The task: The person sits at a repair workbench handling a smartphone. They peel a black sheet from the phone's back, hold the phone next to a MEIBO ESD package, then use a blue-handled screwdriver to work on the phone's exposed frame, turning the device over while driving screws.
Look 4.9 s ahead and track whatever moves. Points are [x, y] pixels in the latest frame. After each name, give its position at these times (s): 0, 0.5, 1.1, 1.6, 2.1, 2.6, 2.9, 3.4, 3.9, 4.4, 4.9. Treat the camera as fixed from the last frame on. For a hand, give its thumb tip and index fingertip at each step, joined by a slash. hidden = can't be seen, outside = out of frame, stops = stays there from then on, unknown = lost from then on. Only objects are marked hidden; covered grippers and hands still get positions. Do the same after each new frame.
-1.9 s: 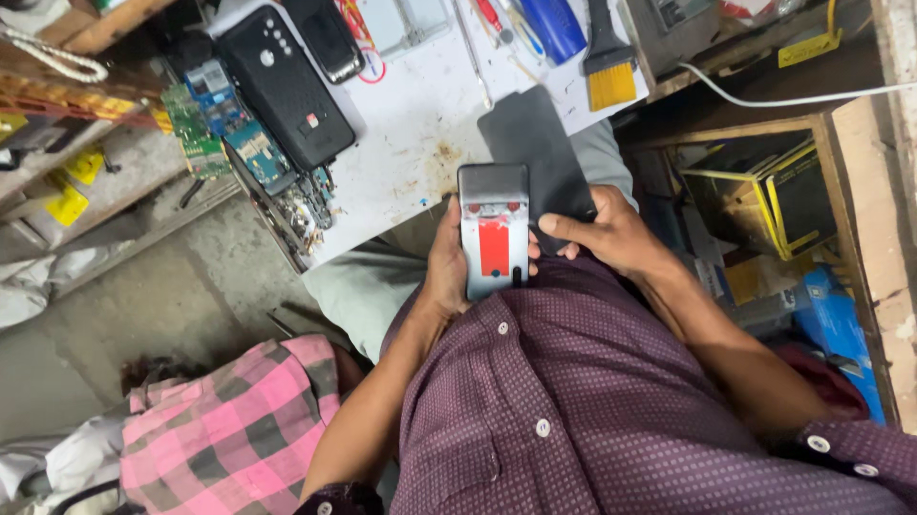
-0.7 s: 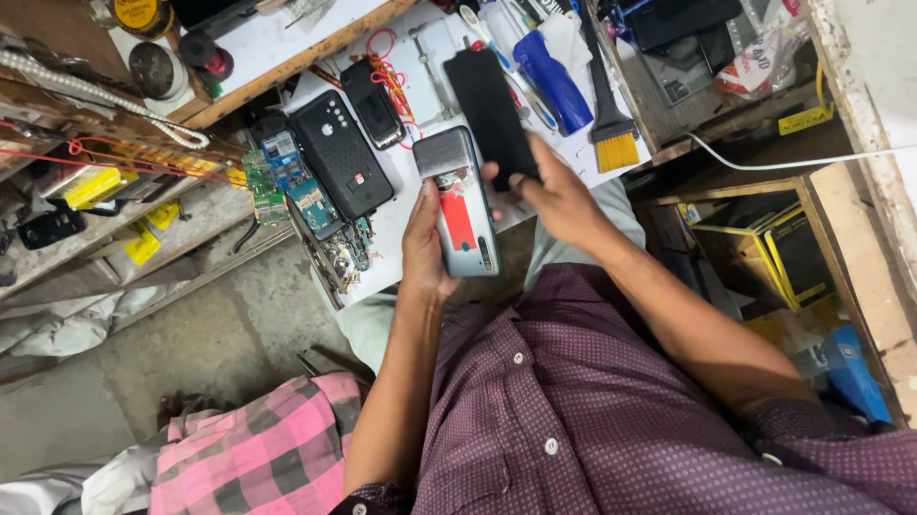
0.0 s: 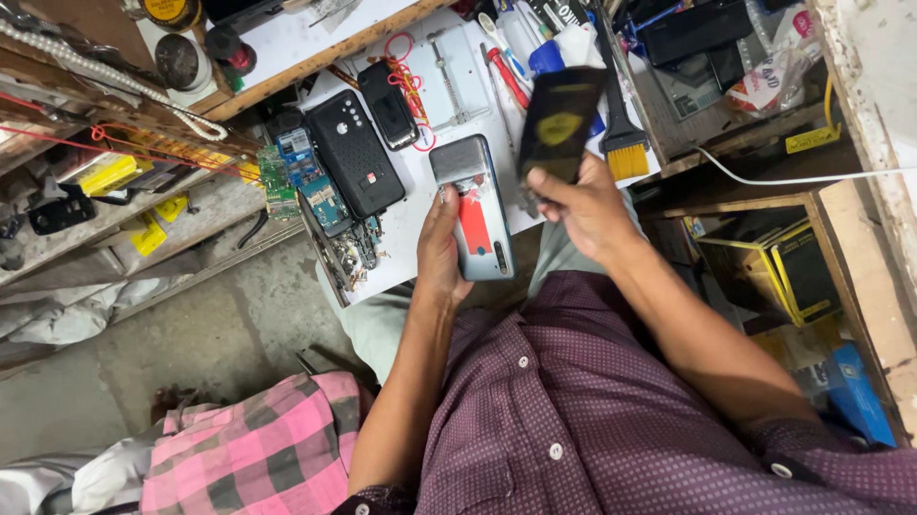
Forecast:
smartphone body with black inner frame: [473, 207] [497, 259] [499, 273] [503, 273] [489, 262] [445, 188] [441, 191] [442, 184] [444, 181] stops
silver phone back cover with red stripe and dark inside: [471, 209] [497, 260] [499, 276] [503, 278] [489, 263] [443, 190] [438, 192] [439, 187] [442, 184] stops
black and yellow MEIBO ESD sheet: [559, 132] [567, 108] [545, 144] [582, 167] [524, 141] [453, 61] [462, 66] [492, 90] [480, 94] [488, 84] [500, 83]
left hand: [448, 190]/[471, 171] [500, 245]/[460, 191] [503, 262]/[469, 210] [506, 262]/[499, 227] [486, 245]/[495, 236] [441, 160]/[454, 156] [433, 163]/[445, 157] [435, 157]/[441, 153] [450, 160]/[444, 148] [451, 160]/[447, 150] [457, 161]/[455, 152]
right hand: [534, 171]/[535, 160] [537, 179]/[535, 175] [536, 218]/[534, 215] [544, 230]/[543, 228] [517, 212]/[519, 214] [459, 134]/[464, 141] [464, 141]/[465, 146] [479, 159]/[479, 159] [475, 165]/[482, 162] [477, 159]/[479, 163] [482, 161]/[487, 172]

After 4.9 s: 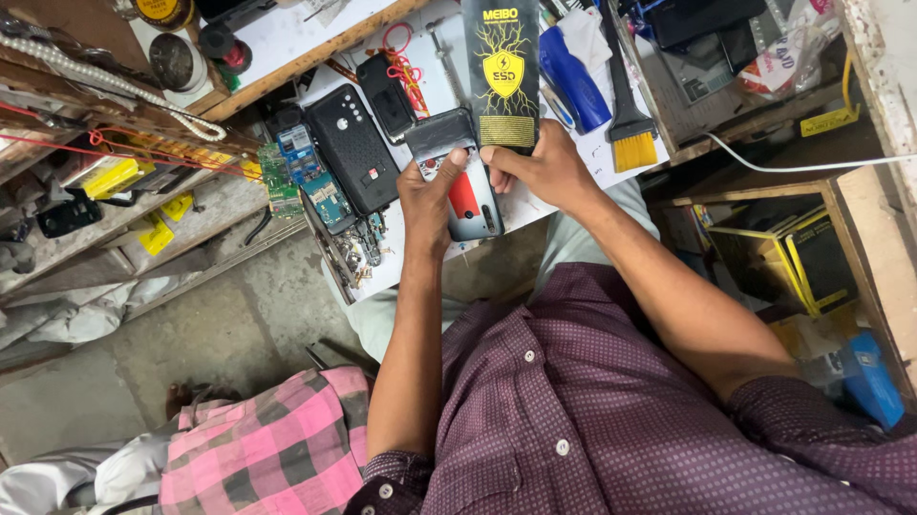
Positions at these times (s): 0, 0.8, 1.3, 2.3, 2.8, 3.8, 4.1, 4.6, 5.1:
smartphone body with black inner frame: [454, 175] [459, 177] [456, 169] [457, 138] [458, 146] [469, 154] [487, 138] [494, 139] [477, 150]
silver phone back cover with red stripe and dark inside: [453, 176] [457, 178] [455, 170] [456, 133] [458, 139] [477, 132] [490, 120] [496, 119] [483, 125]
black and yellow MEIBO ESD sheet: [503, 72] [510, 83] [551, 65] [559, 98] [575, 87] [563, 101] [580, 85] [584, 84] [560, 115]
left hand: [460, 153]/[458, 144] [465, 153]/[465, 143] [438, 139]/[455, 139] [424, 164]/[435, 139] [448, 160]/[455, 139] [477, 152]/[474, 119] [495, 152]/[471, 104] [501, 154]/[473, 105] [499, 162]/[464, 111]
right hand: [486, 153]/[491, 164] [495, 163]/[496, 164] [512, 141]/[510, 138] [505, 174]/[515, 120] [509, 171]/[520, 120] [540, 175]/[533, 133] [556, 146]/[546, 130] [565, 141]/[551, 129] [540, 166]/[535, 140]

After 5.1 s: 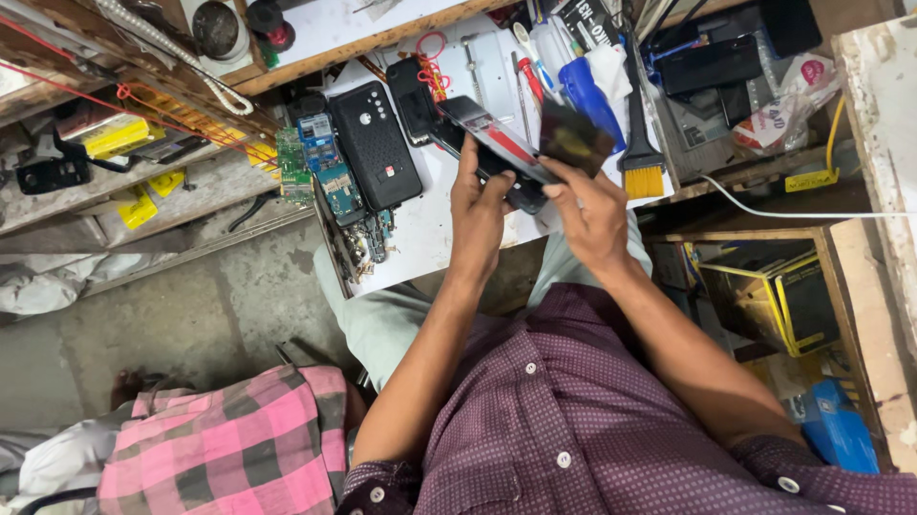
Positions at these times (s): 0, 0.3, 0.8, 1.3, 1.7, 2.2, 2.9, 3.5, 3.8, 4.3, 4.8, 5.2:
smartphone body with black inner frame: [487, 164] [474, 156] [464, 163] [449, 166] [452, 169] [459, 168] [471, 161] [465, 166] [470, 170] stops
silver phone back cover with red stripe and dark inside: [497, 140] [485, 149] [463, 159] [446, 163] [450, 166] [456, 165] [475, 159] [465, 165] [471, 168] stops
black and yellow MEIBO ESD sheet: [573, 140] [546, 152] [617, 137] [577, 147] [582, 141] [569, 123] [566, 140] [548, 166] [556, 165] [559, 155] [552, 150] [562, 148]
left hand: [507, 178]/[478, 126] [513, 192]/[487, 137] [500, 183]/[463, 148] [484, 187]/[440, 156] [492, 195]/[449, 156] [496, 196]/[459, 155] [492, 208]/[410, 145] [462, 185]/[462, 157] [469, 196]/[459, 157] stops
right hand: [549, 186]/[546, 161] [526, 205]/[529, 167] [563, 181]/[589, 145] [523, 180]/[522, 182] [531, 175]/[525, 174] [537, 175]/[533, 172] [541, 195]/[538, 191] [520, 222]/[518, 216] [525, 221]/[527, 222] [528, 209]/[528, 210] [525, 207]/[527, 212] [527, 215]/[529, 218]

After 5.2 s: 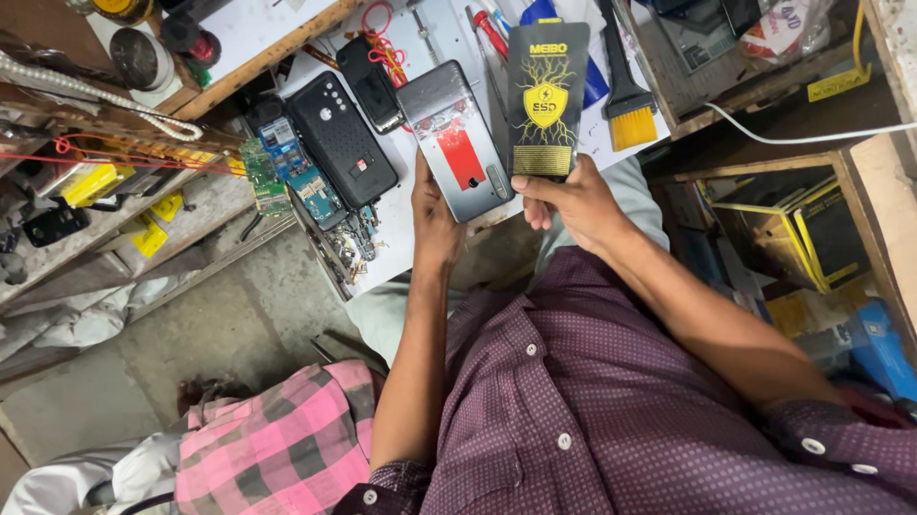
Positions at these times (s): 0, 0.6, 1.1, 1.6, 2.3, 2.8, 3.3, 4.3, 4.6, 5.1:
smartphone body with black inner frame: [456, 142] [461, 146] [457, 143] [462, 145] [461, 143] [461, 144] [467, 152] [475, 159] stops
silver phone back cover with red stripe and dark inside: [456, 142] [461, 146] [457, 143] [462, 145] [461, 143] [461, 144] [467, 152] [475, 159] stops
black and yellow MEIBO ESD sheet: [546, 103] [547, 106] [551, 102] [553, 88] [548, 74] [553, 65] [558, 74] [567, 97] [556, 105] [555, 119]
left hand: [463, 169]/[448, 129] [464, 173]/[444, 131] [466, 175]/[443, 130] [469, 175]/[445, 130] [469, 177]/[440, 127] [466, 178]/[439, 128] [468, 183]/[425, 133] [472, 187]/[435, 136] stops
right hand: [519, 182]/[523, 185] [516, 186]/[523, 187] [514, 177]/[517, 184] [514, 165]/[518, 170] [511, 152]/[515, 159] [508, 142]/[512, 148] [516, 148]/[519, 156] [520, 166]/[523, 169] [519, 174]/[522, 176] [518, 191]/[523, 192]

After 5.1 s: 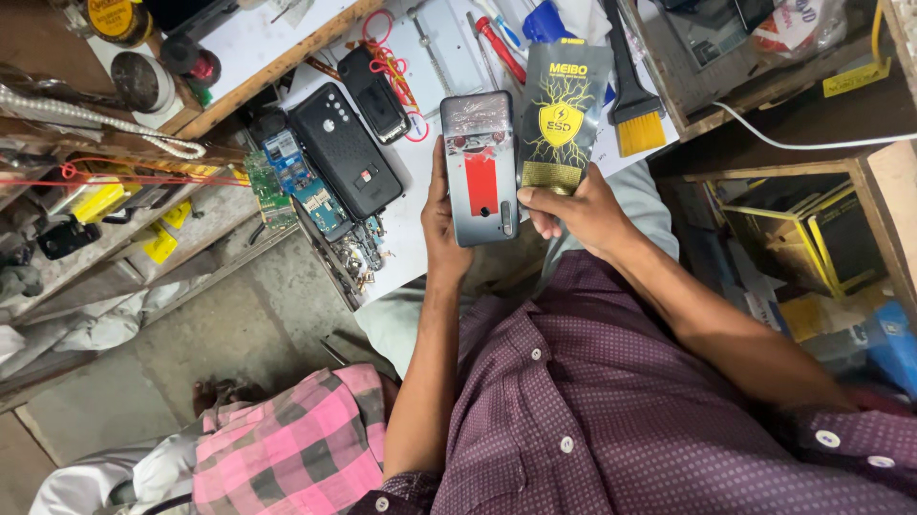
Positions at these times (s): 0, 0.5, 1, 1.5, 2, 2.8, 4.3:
smartphone body with black inner frame: [480, 169] [478, 166] [479, 158] [476, 156] [476, 155] [472, 161] [463, 149]
silver phone back cover with red stripe and dark inside: [480, 169] [478, 166] [479, 158] [476, 156] [476, 155] [470, 161] [516, 110]
black and yellow MEIBO ESD sheet: [562, 122] [563, 127] [560, 108] [560, 98] [562, 81] [591, 19] [499, 62]
left hand: [475, 197]/[436, 142] [475, 195]/[439, 142] [473, 193]/[437, 137] [471, 196]/[433, 138] [476, 196]/[434, 137] [477, 196]/[433, 144] [469, 174]/[420, 145]
right hand: [525, 196]/[530, 196] [524, 196]/[529, 198] [524, 175]/[528, 181] [520, 165]/[522, 172] [519, 147]/[524, 154] [540, 83]/[539, 97] [552, 158]/[548, 121]

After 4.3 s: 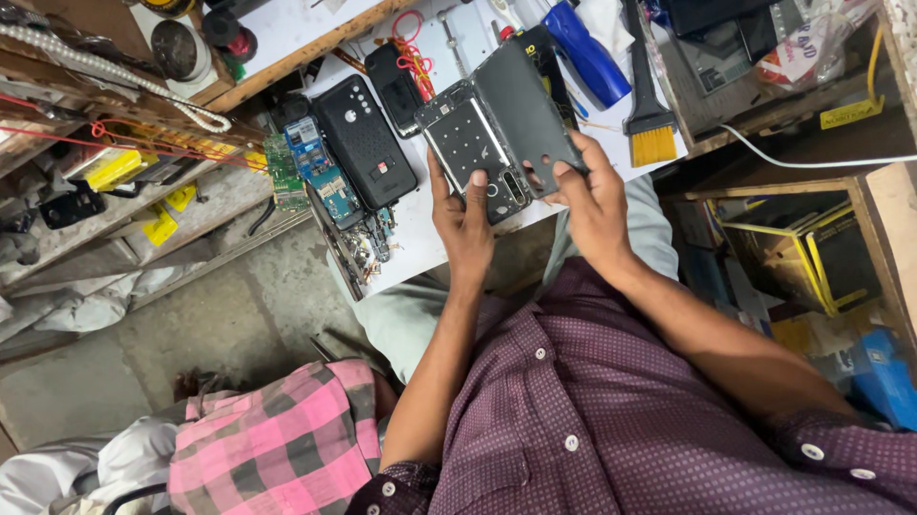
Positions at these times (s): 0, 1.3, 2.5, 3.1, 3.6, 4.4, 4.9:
smartphone body with black inner frame: [474, 152] [471, 150] [429, 155] [372, 175] [402, 165] [463, 192] [470, 186]
silver phone back cover with red stripe and dark inside: [529, 117] [532, 129] [541, 124] [595, 99] [580, 111] [592, 117] [556, 130]
left hand: [479, 176]/[432, 145] [467, 176]/[437, 138] [436, 181]/[385, 160] [372, 198]/[331, 184] [394, 185]/[372, 158] [447, 188]/[444, 174] [461, 204]/[459, 167]
right hand: [560, 166]/[558, 131] [521, 155]/[522, 133] [514, 140]/[524, 125] [562, 105]/[578, 94] [583, 103]/[578, 100] [636, 103]/[675, 66] [589, 159]/[597, 117]

